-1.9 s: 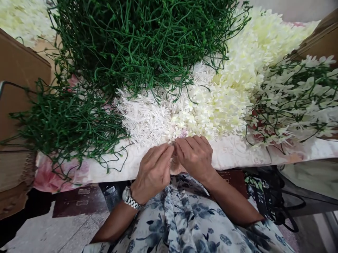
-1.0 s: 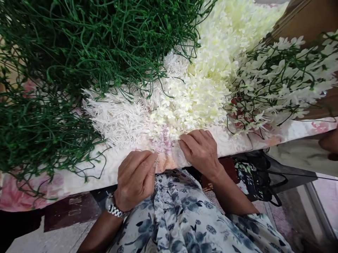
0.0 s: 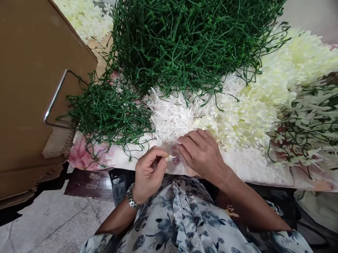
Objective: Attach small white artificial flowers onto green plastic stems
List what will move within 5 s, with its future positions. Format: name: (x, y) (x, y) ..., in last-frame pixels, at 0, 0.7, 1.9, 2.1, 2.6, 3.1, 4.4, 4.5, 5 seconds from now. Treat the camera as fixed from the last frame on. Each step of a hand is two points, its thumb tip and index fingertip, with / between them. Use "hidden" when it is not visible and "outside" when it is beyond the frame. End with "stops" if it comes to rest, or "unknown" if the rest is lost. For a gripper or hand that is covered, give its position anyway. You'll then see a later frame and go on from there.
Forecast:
small white artificial flower: (170, 158) (168, 153) (194, 161) (193, 160) (189, 157) (187, 160) (197, 171) (198, 172) (206, 157)
thin white plastic stamen: hidden (184, 145) (196, 161) (199, 162) (196, 163) (196, 164) hidden hidden hidden
left hand: (166, 159)/(168, 160) (165, 153)/(168, 154) (187, 166)/(192, 171) (186, 166)/(193, 167) (183, 156)/(186, 154) (182, 159)/(183, 161) (191, 169)/(197, 168) (194, 169)/(200, 170) (194, 162)/(203, 150)
right hand: (182, 144)/(180, 144) (189, 144)/(186, 145) (204, 162)/(200, 162) (209, 164)/(207, 165) (205, 166)/(201, 169) (204, 167)/(200, 170) (203, 169)/(200, 173) (204, 170)/(200, 173) (215, 158)/(210, 160)

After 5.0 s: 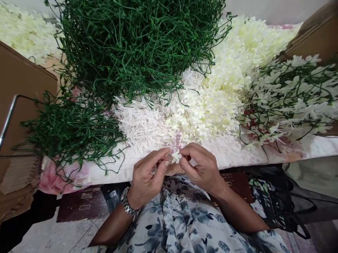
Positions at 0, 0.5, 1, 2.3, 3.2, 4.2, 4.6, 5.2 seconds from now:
small white artificial flower: hidden hidden hidden hidden hidden hidden (195, 160) (192, 169)
left hand: (165, 163)/(170, 151) (155, 163)/(161, 157) (155, 165)/(162, 159) (173, 163)/(173, 169) (174, 158)/(177, 156) (196, 152)/(200, 156) (189, 164)/(195, 166) (186, 172)/(196, 168)
right hand: (184, 156)/(180, 159) (181, 144)/(180, 147) (171, 162)/(173, 163) (198, 154)/(194, 155) (200, 152)/(195, 155) (207, 154)/(205, 157) (202, 162)/(200, 165) (197, 170)/(197, 172)

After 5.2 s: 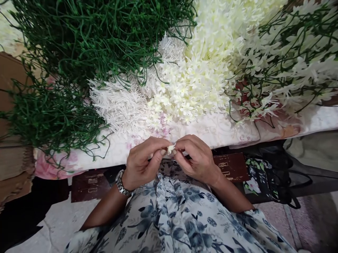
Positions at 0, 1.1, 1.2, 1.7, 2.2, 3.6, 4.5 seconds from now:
small white artificial flower: (171, 150) (157, 149) (155, 144) hidden hidden hidden hidden
left hand: (164, 153)/(172, 148) (154, 149)/(159, 147) (149, 148)/(154, 139) (132, 145)/(137, 139) (131, 143)/(135, 139) (166, 126)/(167, 130) (157, 148)/(162, 143)
right hand: (177, 151)/(176, 153) (164, 149)/(159, 150) (164, 145)/(159, 146) (157, 119)/(155, 122) (162, 142)/(159, 140) (186, 133)/(181, 132) (168, 147)/(165, 146)

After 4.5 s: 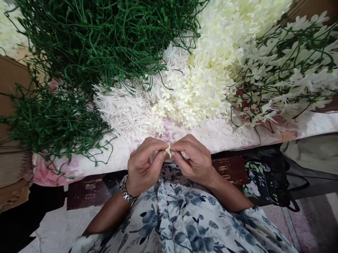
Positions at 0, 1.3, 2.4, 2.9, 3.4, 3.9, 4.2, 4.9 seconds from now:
small white artificial flower: (168, 151) (172, 144) hidden hidden hidden hidden hidden hidden
left hand: (163, 154)/(169, 148) (151, 155)/(152, 140) (139, 147)/(143, 141) (135, 145)/(141, 140) (139, 141)/(145, 135) (189, 113)/(188, 118) (191, 109)/(192, 115) (177, 139)/(175, 136)
right hand: (174, 152)/(171, 151) (177, 143)/(175, 144) (168, 138)/(164, 135) (152, 144)/(153, 149) (170, 146)/(168, 148) (205, 130)/(202, 131) (209, 128)/(206, 130) (190, 144)/(184, 147)

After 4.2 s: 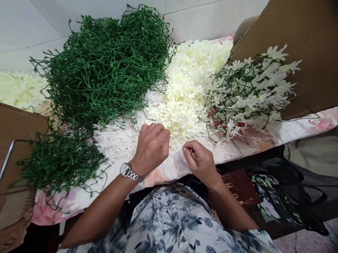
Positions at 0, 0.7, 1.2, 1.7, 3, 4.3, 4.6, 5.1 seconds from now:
small white artificial flower: hidden (153, 166) (156, 171) (153, 170) (153, 176) hidden hidden hidden
left hand: (167, 136)/(169, 141) (153, 164)/(153, 161) (154, 169)/(156, 167) (152, 169)/(151, 169) (153, 173)/(152, 170) (123, 175)/(123, 170) (112, 170)/(114, 166) (124, 172)/(127, 170)
right hand: (187, 148)/(184, 151) (165, 167)/(161, 170) (165, 169)/(162, 173) (161, 171)/(157, 170) (158, 175)/(157, 177) (155, 153)/(155, 156) (158, 157)/(153, 151) (161, 162)/(154, 158)

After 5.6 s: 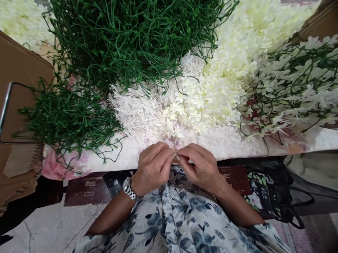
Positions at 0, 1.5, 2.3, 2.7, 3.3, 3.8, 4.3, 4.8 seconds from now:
small white artificial flower: hidden hidden hidden hidden (196, 126) (186, 142) (184, 154) (178, 133)
thin white plastic stamen: hidden (203, 150) (211, 139) (213, 138) (217, 139) (190, 153) hidden hidden
left hand: (170, 156)/(176, 153) (185, 156)/(192, 149) (195, 114)/(192, 120) (192, 115)/(188, 120) (199, 127)/(197, 124) (186, 143)/(186, 140) (182, 153)/(186, 154) (161, 145)/(168, 139)
right hand: (181, 158)/(176, 157) (212, 152)/(209, 150) (217, 140)/(214, 141) (218, 139)/(215, 140) (221, 142)/(222, 141) (194, 147)/(193, 146) (190, 156)/(187, 156) (186, 138)/(183, 138)

